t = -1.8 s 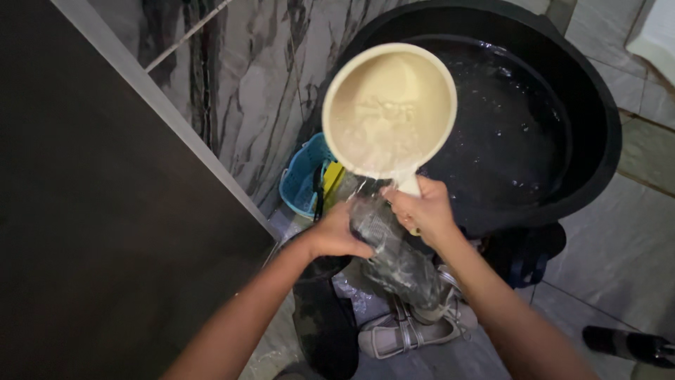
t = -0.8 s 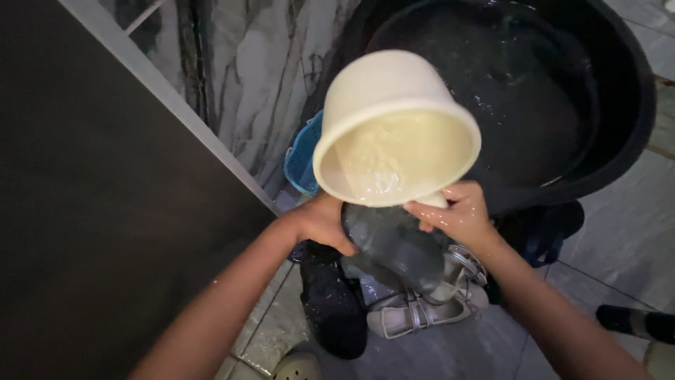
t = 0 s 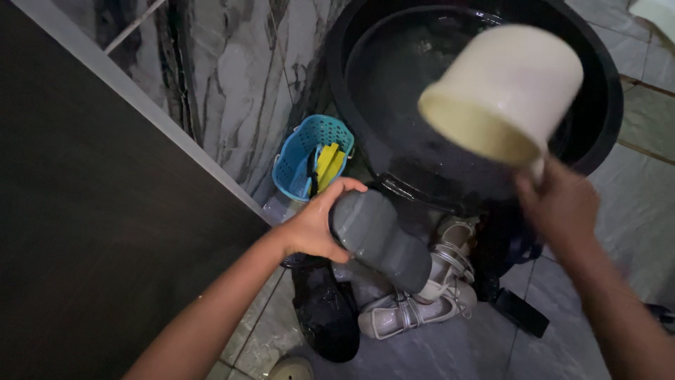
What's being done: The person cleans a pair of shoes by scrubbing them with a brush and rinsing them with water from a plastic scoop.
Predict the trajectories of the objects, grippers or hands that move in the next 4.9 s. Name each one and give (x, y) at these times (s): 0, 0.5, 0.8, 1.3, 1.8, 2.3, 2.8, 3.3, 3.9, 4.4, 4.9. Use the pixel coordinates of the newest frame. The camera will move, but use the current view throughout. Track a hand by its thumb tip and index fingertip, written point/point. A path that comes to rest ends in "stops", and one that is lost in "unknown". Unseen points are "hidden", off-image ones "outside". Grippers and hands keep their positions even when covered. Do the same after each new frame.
cream plastic water scoop: (502, 97) (441, 129) (422, 102) (388, 97) (373, 132) (392, 132) (395, 113) (388, 118) (380, 133) (368, 147) (404, 125)
gray clog with charms: (380, 239) (388, 259) (392, 235) (394, 238) (393, 235) (377, 256) (379, 252) (377, 244) (356, 249) (357, 250) (370, 241)
left hand: (347, 257)/(365, 190) (395, 241)/(364, 207) (384, 185)/(344, 199) (373, 206)/(361, 209) (399, 229)/(374, 193) (364, 226)/(365, 210) (378, 243)/(342, 206) (378, 226)/(368, 212) (332, 201)/(334, 208) (324, 204)/(313, 216) (375, 232)/(351, 218)
right hand: (516, 179)/(533, 172) (478, 177)/(480, 186) (434, 181)/(431, 183) (391, 181)/(398, 191) (387, 202)/(391, 208) (398, 213)/(405, 211) (389, 210)/(396, 207) (392, 196)/(396, 202) (399, 206)/(404, 212) (396, 217)/(406, 208) (445, 166)/(455, 171)

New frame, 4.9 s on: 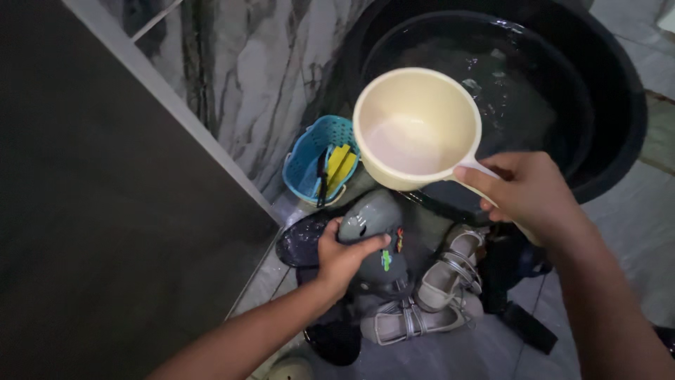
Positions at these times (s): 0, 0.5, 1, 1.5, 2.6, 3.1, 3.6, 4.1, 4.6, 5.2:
cream plastic water scoop: (418, 129) (449, 148) stops
gray clog with charms: (378, 245) (425, 269) (463, 306) (545, 324) (629, 328) (608, 306) (615, 302) (602, 306) (595, 317) (582, 320)
black scrub brush: (528, 327) (528, 327) (528, 327) (528, 327) hidden (651, 365) (578, 356) (591, 370) (562, 361) (582, 373)
left hand: (383, 237)/(360, 221) (424, 265)/(395, 242) (466, 306)/(426, 275) (555, 351)/(514, 292) (613, 321)/(602, 275) (585, 288)/(603, 294) (591, 286)/(600, 275) (576, 280)/(588, 285) (567, 290)/(596, 313) (562, 291)/(581, 312)
right hand: (458, 173)/(469, 178) (494, 196)/(503, 193) (554, 221)/(577, 182) (562, 346)/(538, 345) (534, 359)/(547, 334) outside (596, 376)/(606, 352) outside/(589, 345) outside/(585, 343) outside/(577, 352)

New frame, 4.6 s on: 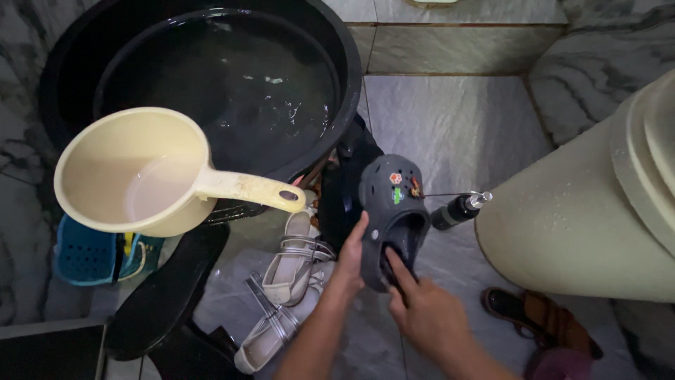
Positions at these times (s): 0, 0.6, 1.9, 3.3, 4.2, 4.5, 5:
gray clog with charms: (392, 220) (389, 228) (397, 232) (386, 227) (392, 209) (397, 226) (358, 238)
black scrub brush: (391, 270) (405, 270) (420, 242) hidden (416, 262) (424, 224) (404, 215)
left hand: (364, 214)/(393, 215) (363, 217)/(388, 220) (372, 224)/(392, 221) (369, 220)/(378, 212) (365, 200)/(393, 199) (368, 213)/(395, 209) (333, 226)/(368, 226)
right hand: (390, 291)/(389, 249) (412, 304)/(385, 262) (427, 233)/(408, 249) (401, 261)/(401, 236) (421, 292)/(404, 253) (435, 252)/(434, 213) (402, 225)/(417, 199)

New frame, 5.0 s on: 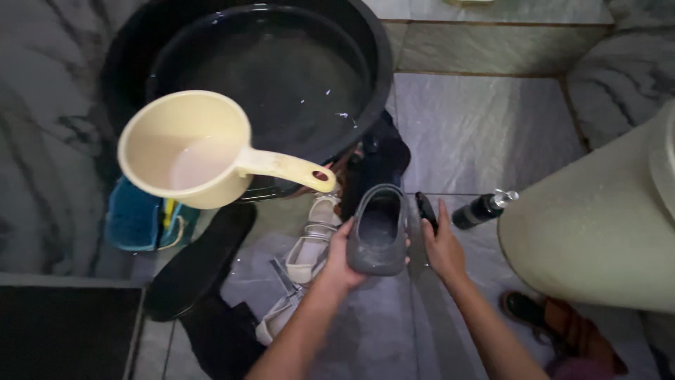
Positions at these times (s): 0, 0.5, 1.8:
cream plastic water scoop: (187, 148) (187, 148) (241, 112)
gray clog with charms: (379, 229) (336, 266) (295, 246)
black scrub brush: (426, 212) (405, 209) (405, 209)
left hand: (355, 215)/(389, 218) (321, 230)/(341, 255) (272, 214)/(293, 228)
right hand: (424, 221)/(442, 197) (294, 136)/(310, 149) (298, 133)/(314, 140)

